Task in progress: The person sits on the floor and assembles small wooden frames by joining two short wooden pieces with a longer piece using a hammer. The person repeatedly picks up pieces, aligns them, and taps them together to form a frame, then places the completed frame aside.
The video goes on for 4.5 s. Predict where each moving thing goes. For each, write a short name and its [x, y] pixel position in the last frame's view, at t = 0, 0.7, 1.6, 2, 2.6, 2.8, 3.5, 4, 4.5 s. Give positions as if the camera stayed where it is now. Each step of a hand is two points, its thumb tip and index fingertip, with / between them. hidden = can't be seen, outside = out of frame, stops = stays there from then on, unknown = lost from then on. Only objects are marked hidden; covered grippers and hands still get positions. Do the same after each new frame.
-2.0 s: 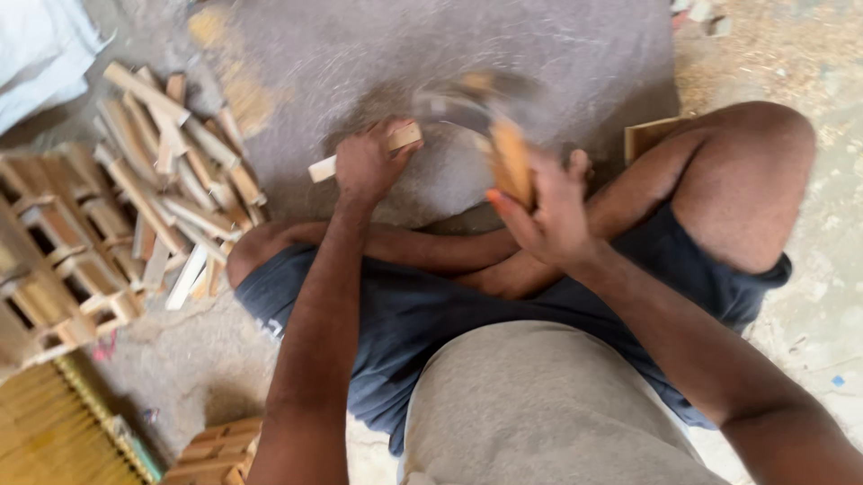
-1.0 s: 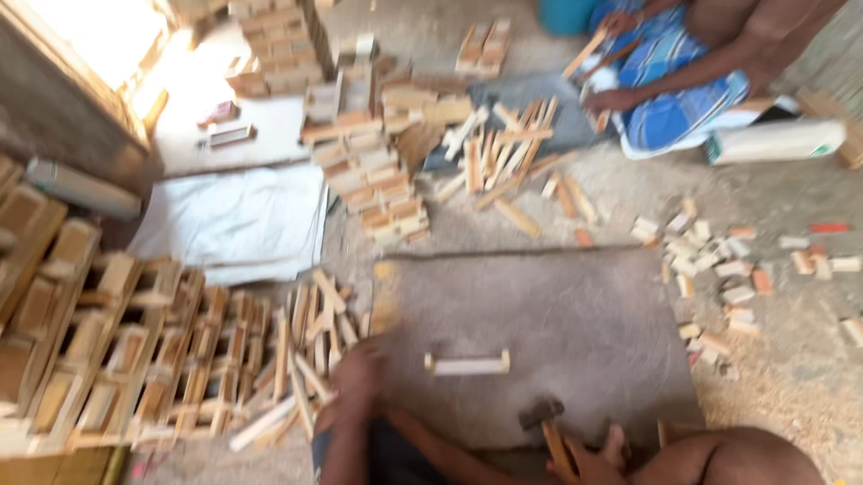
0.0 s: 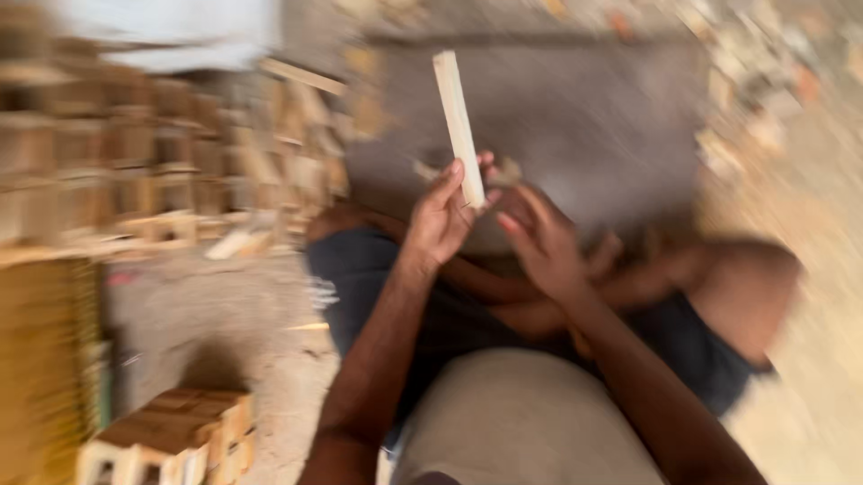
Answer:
hammer with wooden handle: [531, 236] [543, 248] [561, 221] [537, 179] [557, 197] [566, 197] [544, 203] [536, 207] [493, 232]
wooden slat with two end blocks: [465, 175] [465, 175] [446, 173] [442, 167] [446, 172] [439, 177] [441, 177] [434, 180] [219, 246]
pale wooden slat: [458, 128] [474, 129] [441, 169] [442, 163] [446, 167] [439, 172] [441, 172] [435, 176] [262, 222]
left hand: [445, 171]/[470, 162] [485, 133]/[478, 113] [484, 175]/[479, 148] [483, 178]/[473, 120] [456, 168]/[448, 130] [487, 185]/[481, 161] [482, 182]/[476, 165] [483, 184]/[476, 163] [234, 248]/[214, 246]
right hand: [512, 221]/[515, 194] [528, 280]/[524, 254] [551, 245]/[566, 222] [540, 215]/[550, 199] [540, 223]/[548, 233] [547, 222]/[552, 230] [528, 231]/[534, 231] [543, 234]/[551, 222] [495, 257]/[506, 255]

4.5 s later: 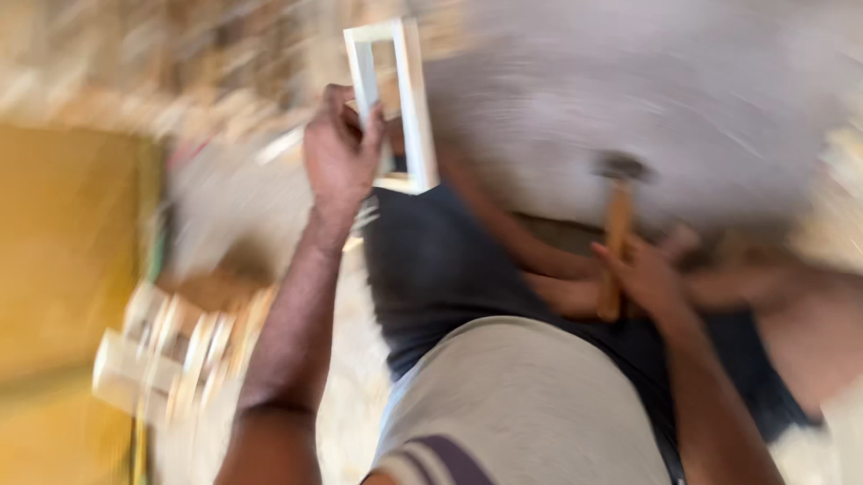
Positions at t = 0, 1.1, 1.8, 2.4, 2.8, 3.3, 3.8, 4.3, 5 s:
hammer with wooden handle: [618, 226] [648, 230] stops
wooden slat with two end blocks: [369, 110] [154, 353] [154, 353] hidden hidden hidden hidden hidden hidden
pale wooden slat: [415, 105] [175, 314] [175, 314] hidden hidden hidden hidden hidden hidden
pale wooden slat: hidden hidden hidden [367, 115] [385, 97] [593, 42] [592, 75] [596, 84] [610, 54]
left hand: [379, 119]/[364, 108] [119, 379]/[162, 349] [179, 242]/[156, 217] [362, 120]/[371, 123] [381, 119]/[393, 106] [583, 53]/[605, 29] [604, 32]/[616, 39] [612, 44]/[618, 53] [626, 11]/[646, 16]
right hand: [604, 252]/[614, 256] [654, 204]/[666, 199] [694, 216]/[702, 205] [715, 237]/[727, 221] [698, 221]/[708, 208] [707, 223]/[711, 209] outside outside outside

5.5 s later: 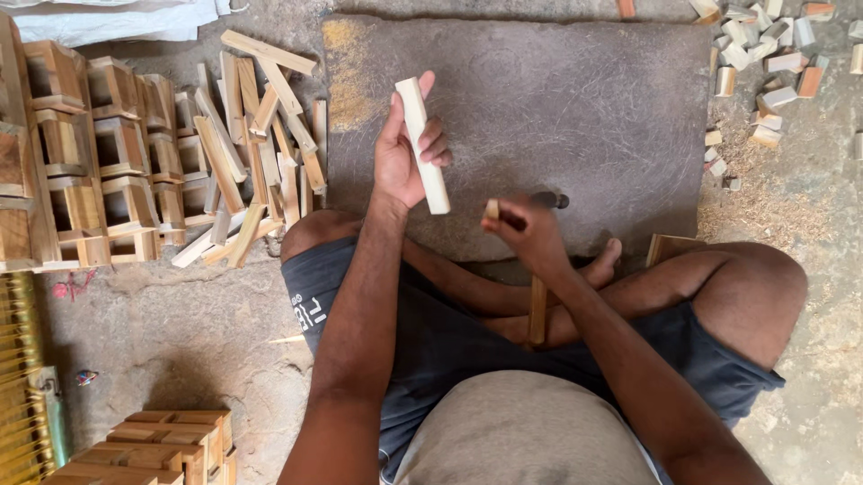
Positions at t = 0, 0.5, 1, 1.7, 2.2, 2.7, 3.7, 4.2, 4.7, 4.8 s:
hammer with wooden handle: [539, 280] [539, 280] [539, 280] [599, 243] [544, 251] [537, 269] [537, 269] [537, 269] [537, 269] [537, 253]
pale wooden slat: [422, 145] [426, 161] [427, 168] [432, 172] [423, 156] [415, 190] [412, 136] [425, 169] stops
short wooden block: [492, 209] [483, 174] [472, 172] [478, 176] [407, 95] [397, 149] [428, 187] hidden hidden hidden
short wooden block: [713, 137] [713, 137] hidden hidden hidden [695, 126] [511, 164] [479, 172] [488, 169] [489, 170]
left hand: [392, 98]/[428, 75] [478, 157]/[473, 136] [481, 178]/[483, 153] [484, 182]/[479, 163] [414, 115]/[398, 109] [405, 153]/[390, 152] [433, 118]/[432, 96] [482, 180]/[480, 155] stops
right hand: [482, 226]/[485, 204] [478, 185]/[485, 165] [477, 179]/[481, 161] [569, 255]/[575, 234] [572, 270]/[581, 251] [697, 129]/[711, 106] [502, 180]/[507, 154] [475, 184]/[478, 165] [521, 220]/[533, 211] [526, 252]/[523, 261]

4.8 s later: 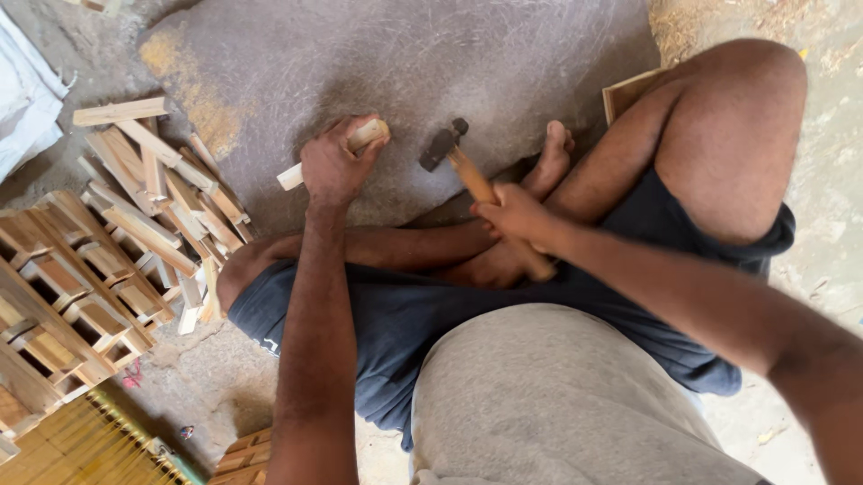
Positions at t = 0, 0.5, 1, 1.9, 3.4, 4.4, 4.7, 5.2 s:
hammer with wooden handle: [481, 191] [453, 146] [477, 154] [460, 152] [492, 223] stops
short wooden block: [379, 136] [379, 133] [388, 133] [376, 141] [395, 135] stops
tan wooden slat: hidden hidden hidden hidden [138, 299] [263, 180] [205, 206] [193, 193]
left hand: [384, 141]/[372, 117] [389, 143]/[370, 120] [392, 146]/[366, 97] [375, 154]/[342, 114] [170, 332]/[185, 316] [214, 163]/[253, 146] [126, 219]/[133, 183] [115, 200]/[134, 176]
right hand: [468, 198]/[473, 204] [473, 173]/[476, 147] [483, 194]/[491, 175] [474, 198]/[484, 181] [471, 227]/[461, 199] [509, 165]/[502, 151] [397, 160]/[388, 113] [390, 125]/[385, 129]

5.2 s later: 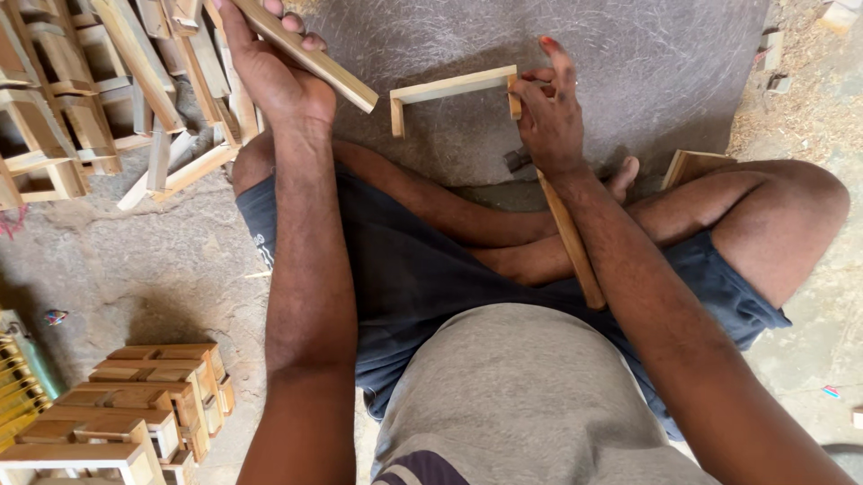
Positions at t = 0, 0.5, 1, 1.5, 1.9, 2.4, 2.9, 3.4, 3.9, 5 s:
hammer with wooden handle: [564, 226] [564, 226] [564, 226] [564, 226] [556, 190] [569, 112] [565, 158] [552, 154] [592, 131] [656, 242]
pale wooden slat: [453, 85] [419, 96] [427, 98] [434, 96] [438, 99] [430, 100] [445, 95] [444, 88] [441, 96] [432, 92]
short wooden block: [398, 116] [321, 94] hidden hidden hidden hidden hidden hidden hidden hidden
short wooden block: [514, 97] [494, 97] [482, 98] hidden hidden hidden hidden hidden hidden hidden
tan wooden slat: [303, 51] [399, 29] [438, 86] [443, 89] [443, 92] [433, 94] [446, 87] [446, 80] [443, 90] [437, 85]
left hand: [218, 11]/outside [412, 29]/[412, 21] [495, 109]/[498, 71] [492, 101]/[498, 75] [493, 102]/[492, 74] [477, 92]/[488, 43] [467, 109]/[477, 64] [505, 104]/[501, 78] [498, 108]/[495, 83] [496, 108]/[489, 48]
right hand: [519, 88]/[515, 88] [490, 110]/[489, 83] [485, 109]/[491, 91] [472, 129]/[482, 96] [541, 195]/[552, 187] [560, 148]/[572, 139] [552, 169]/[563, 179] [545, 165]/[544, 177] [583, 168]/[593, 150] [590, 176]/[604, 148]

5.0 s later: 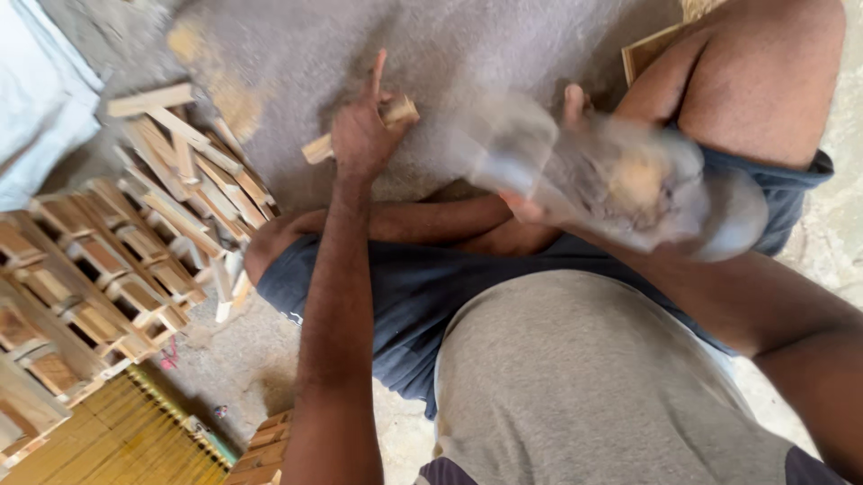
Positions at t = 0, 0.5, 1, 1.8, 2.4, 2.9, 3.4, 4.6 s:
hammer with wooden handle: [600, 182] [503, 153] [470, 197] stops
pale wooden slat: [361, 137] [359, 143] [335, 303] outside outside hidden hidden hidden
tan wooden slat: [360, 131] [356, 138] [332, 301] outside outside hidden hidden hidden
light brown wooden slat: hidden hidden hidden [206, 340] [191, 354] [214, 197] [302, 168] [269, 176]
short wooden block: hidden hidden hidden hidden hidden hidden outside [345, 153]
left hand: [416, 121]/[379, 78] [400, 119]/[391, 95] [275, 317]/[215, 295] [199, 443]/[182, 448] [179, 355]/[179, 346] [167, 198]/[172, 156] [270, 132]/[288, 120] [211, 152]/[226, 112]
right hand: [488, 161]/[492, 126] [488, 167]/[496, 130] [338, 369]/[309, 327] [408, 254]/[389, 235] [491, 193]/[473, 174] [468, 195]/[448, 172] outside [357, 168]/[336, 140]

